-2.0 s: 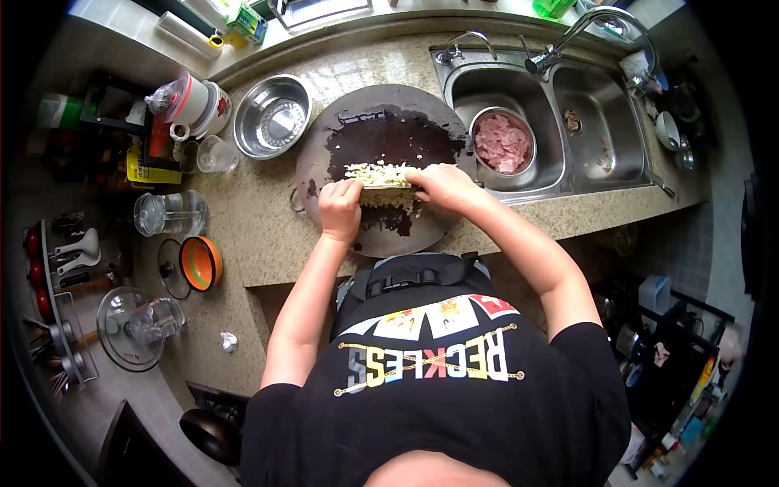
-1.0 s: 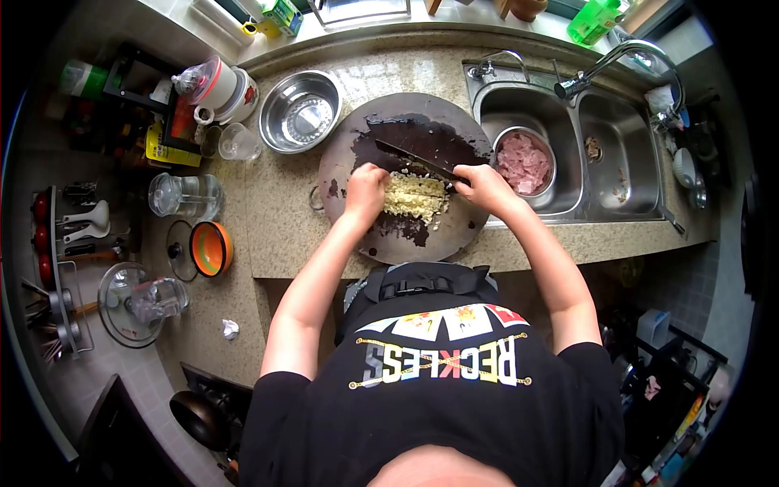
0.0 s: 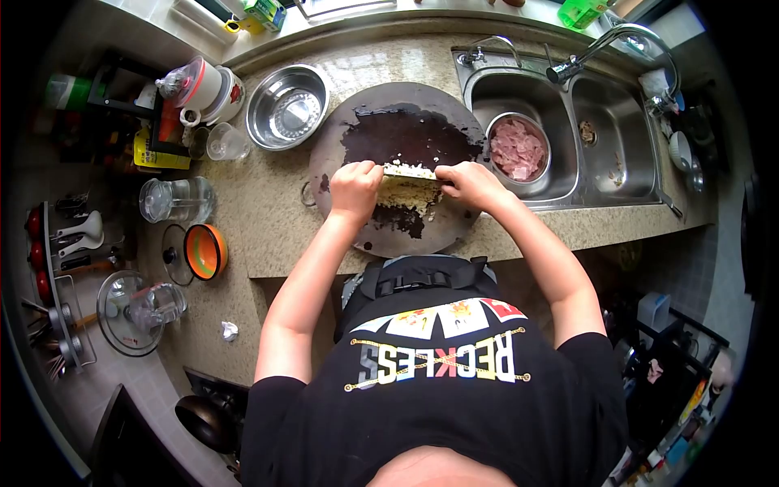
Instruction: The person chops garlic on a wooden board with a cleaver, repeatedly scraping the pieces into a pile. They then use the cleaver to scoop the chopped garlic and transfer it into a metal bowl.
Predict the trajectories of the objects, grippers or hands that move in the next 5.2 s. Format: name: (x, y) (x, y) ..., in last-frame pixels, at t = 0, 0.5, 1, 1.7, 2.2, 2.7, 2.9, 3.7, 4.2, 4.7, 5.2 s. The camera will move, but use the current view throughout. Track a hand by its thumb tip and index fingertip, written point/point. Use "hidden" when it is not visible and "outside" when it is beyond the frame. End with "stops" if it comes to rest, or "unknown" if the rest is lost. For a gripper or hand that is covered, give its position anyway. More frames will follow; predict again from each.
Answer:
black cleaver: (416, 174) (411, 184) (404, 184) (404, 192) (413, 201) (402, 207) (410, 208) (407, 213) (402, 215) (410, 199) (418, 188)
left hand: (368, 178)/(376, 175) (369, 179)/(374, 178) (359, 187)/(367, 183) (359, 196)/(368, 189) (372, 201)/(376, 198) (358, 207)/(365, 200) (370, 206)/(374, 201) (366, 214)/(374, 207) (359, 217)/(368, 213) (367, 199)/(375, 195) (377, 183)/(379, 185)
right hand: (444, 189)/(445, 179) (438, 202)/(437, 193) (435, 198)/(433, 191) (433, 207)/(434, 197) (439, 216)/(437, 203) (431, 222)/(429, 210) (437, 223)/(437, 211) (435, 229)/(434, 219) (434, 229)/(435, 221) (438, 217)/(442, 208) (442, 205)/(443, 193)

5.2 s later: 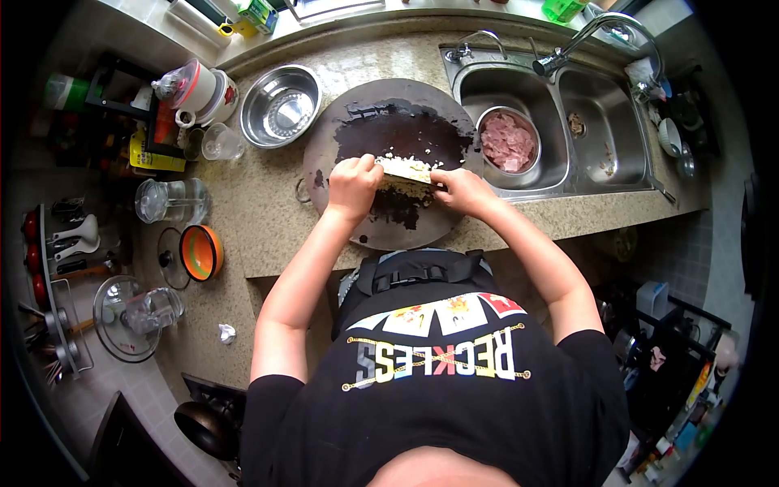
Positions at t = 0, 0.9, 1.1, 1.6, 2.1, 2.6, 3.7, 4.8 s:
black cleaver: (411, 178) (404, 165) (405, 162) (406, 161) (411, 157) (413, 155) (413, 157) (402, 171)
left hand: (371, 174)/(373, 176) (361, 165)/(367, 165) (363, 163)/(369, 162) (364, 158)/(373, 156) (367, 156)/(371, 158) (370, 156)/(375, 158) (370, 155)/(373, 157) (362, 171)/(369, 170)
right hand: (435, 194)/(436, 183) (428, 179)/(429, 172) (431, 173)/(428, 166) (431, 175)/(430, 166) (436, 168)/(436, 159) (436, 163)/(435, 154) (435, 168)/(433, 160) (430, 189)/(426, 177)

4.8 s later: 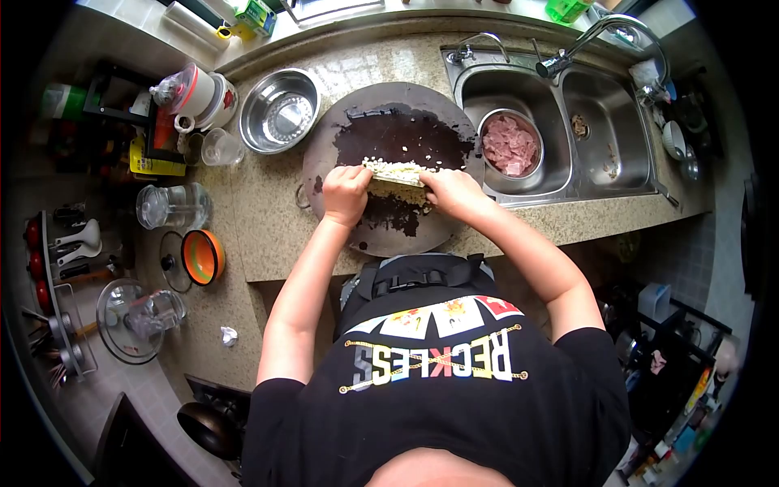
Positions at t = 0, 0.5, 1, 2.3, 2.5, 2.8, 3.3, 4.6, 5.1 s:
black cleaver: (402, 178) (399, 179) (407, 186) (405, 204) (405, 219) (404, 194) (410, 186) (411, 165) (404, 165)
left hand: (361, 178)/(368, 177) (356, 184)/(364, 179) (366, 193)/(369, 193) (362, 205)/(368, 203) (361, 219)/(370, 215) (363, 200)/(367, 198) (368, 182)/(371, 184) (370, 165)/(373, 165) (361, 160)/(366, 157)
right hand: (430, 196)/(426, 184) (428, 192)/(425, 184) (432, 201)/(429, 190) (432, 217)/(431, 205) (434, 231)/(435, 221) (433, 208)/(434, 197) (434, 194)/(433, 182) (438, 176)/(437, 164) (427, 179)/(431, 170)

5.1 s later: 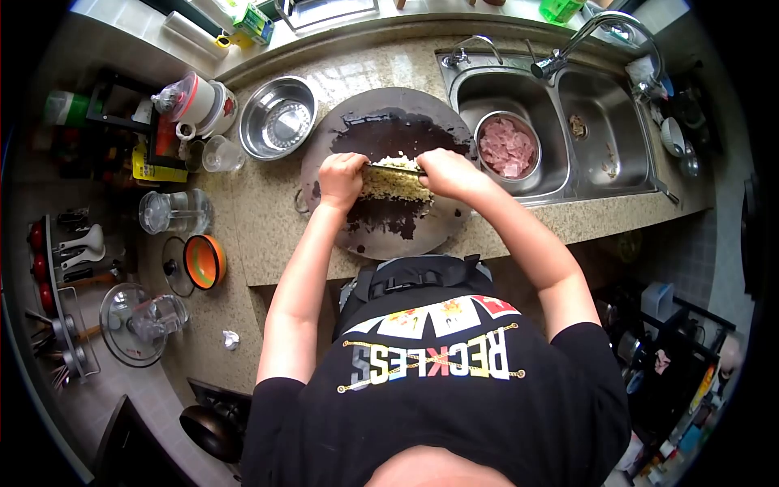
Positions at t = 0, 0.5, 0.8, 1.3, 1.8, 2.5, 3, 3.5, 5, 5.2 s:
black cleaver: (399, 169) (399, 179) (405, 185) (399, 191) (397, 197) (397, 205) (405, 207) (415, 206) (416, 190) (421, 204)
left hand: (358, 164)/(362, 162) (356, 181)/(362, 178) (362, 185)/(367, 185) (356, 192)/(365, 187) (353, 200)/(362, 195) (354, 205)/(363, 201) (366, 218)/(367, 202) (434, 216)/(432, 184) (420, 227)/(423, 194) (408, 206)/(407, 175)
right hand: (423, 182)/(426, 173) (423, 190)/(427, 180) (430, 201)/(431, 190) (425, 205)/(426, 194) (423, 212)/(424, 200) (424, 219)/(424, 205) (434, 219)/(435, 198) (447, 219)/(447, 197) (439, 214)/(437, 214) (444, 226)/(442, 222)

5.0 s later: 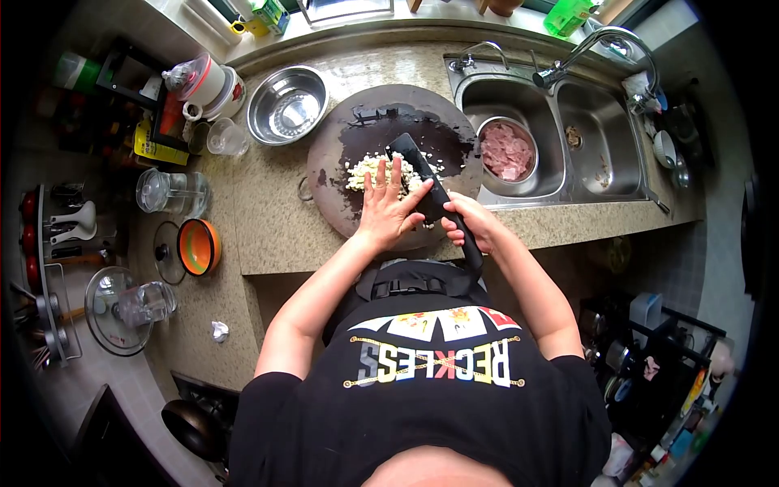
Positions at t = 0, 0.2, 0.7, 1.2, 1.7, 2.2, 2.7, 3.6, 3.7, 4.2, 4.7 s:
black cleaver: (424, 180) (429, 193) (448, 179) (454, 167) (431, 178) (436, 187) (451, 190) (415, 175) (408, 175) (398, 170) (406, 169)
pile of chopped garlic: (386, 175) (386, 175) (386, 175) (395, 177) (397, 179) (394, 174) (405, 175) (393, 176) stops
left hand: (426, 216)/(430, 184) (415, 196)/(415, 166) (402, 200)/(396, 171) (432, 209)/(416, 161) (362, 163)/(361, 159) (362, 162)/(363, 155) (379, 179)/(374, 163) (379, 186)/(375, 184) (374, 185)/(373, 177) (371, 178)/(372, 173) (381, 179)/(380, 158)
right hand: (445, 205)/(443, 205) (450, 216)/(448, 212) (468, 207)/(476, 207) (472, 199)/(480, 197) (463, 211)/(466, 196) (471, 221)/(474, 203) (456, 227)/(460, 208) (425, 219)/(429, 204) (419, 218)/(423, 203) (421, 209)/(422, 193) (432, 203)/(430, 190)

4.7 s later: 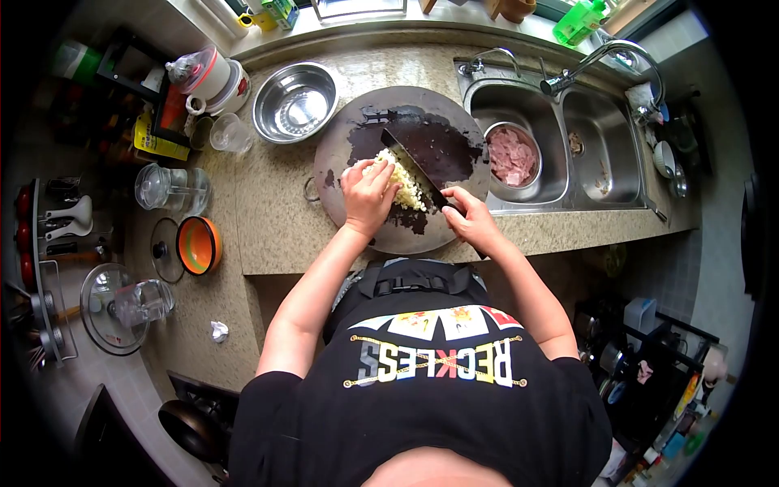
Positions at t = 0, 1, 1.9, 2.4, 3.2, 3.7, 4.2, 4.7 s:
black cleaver: (417, 173) (437, 189) (405, 132) (420, 134) (429, 151) (408, 187) (413, 190) (400, 192)
left hand: (393, 183)/(392, 161) (400, 194)/(392, 168) (402, 176)/(390, 175) (392, 183)/(396, 173) (397, 179)/(401, 152) (364, 185)/(369, 175) (375, 187)/(375, 191) (359, 185)/(366, 183)
right hand: (443, 208)/(441, 195) (469, 212)/(467, 212) (427, 167)/(424, 163) (440, 174)/(440, 164) (450, 191)/(450, 179) (440, 201)/(440, 189) (443, 199)/(444, 193) (433, 208)/(436, 204)

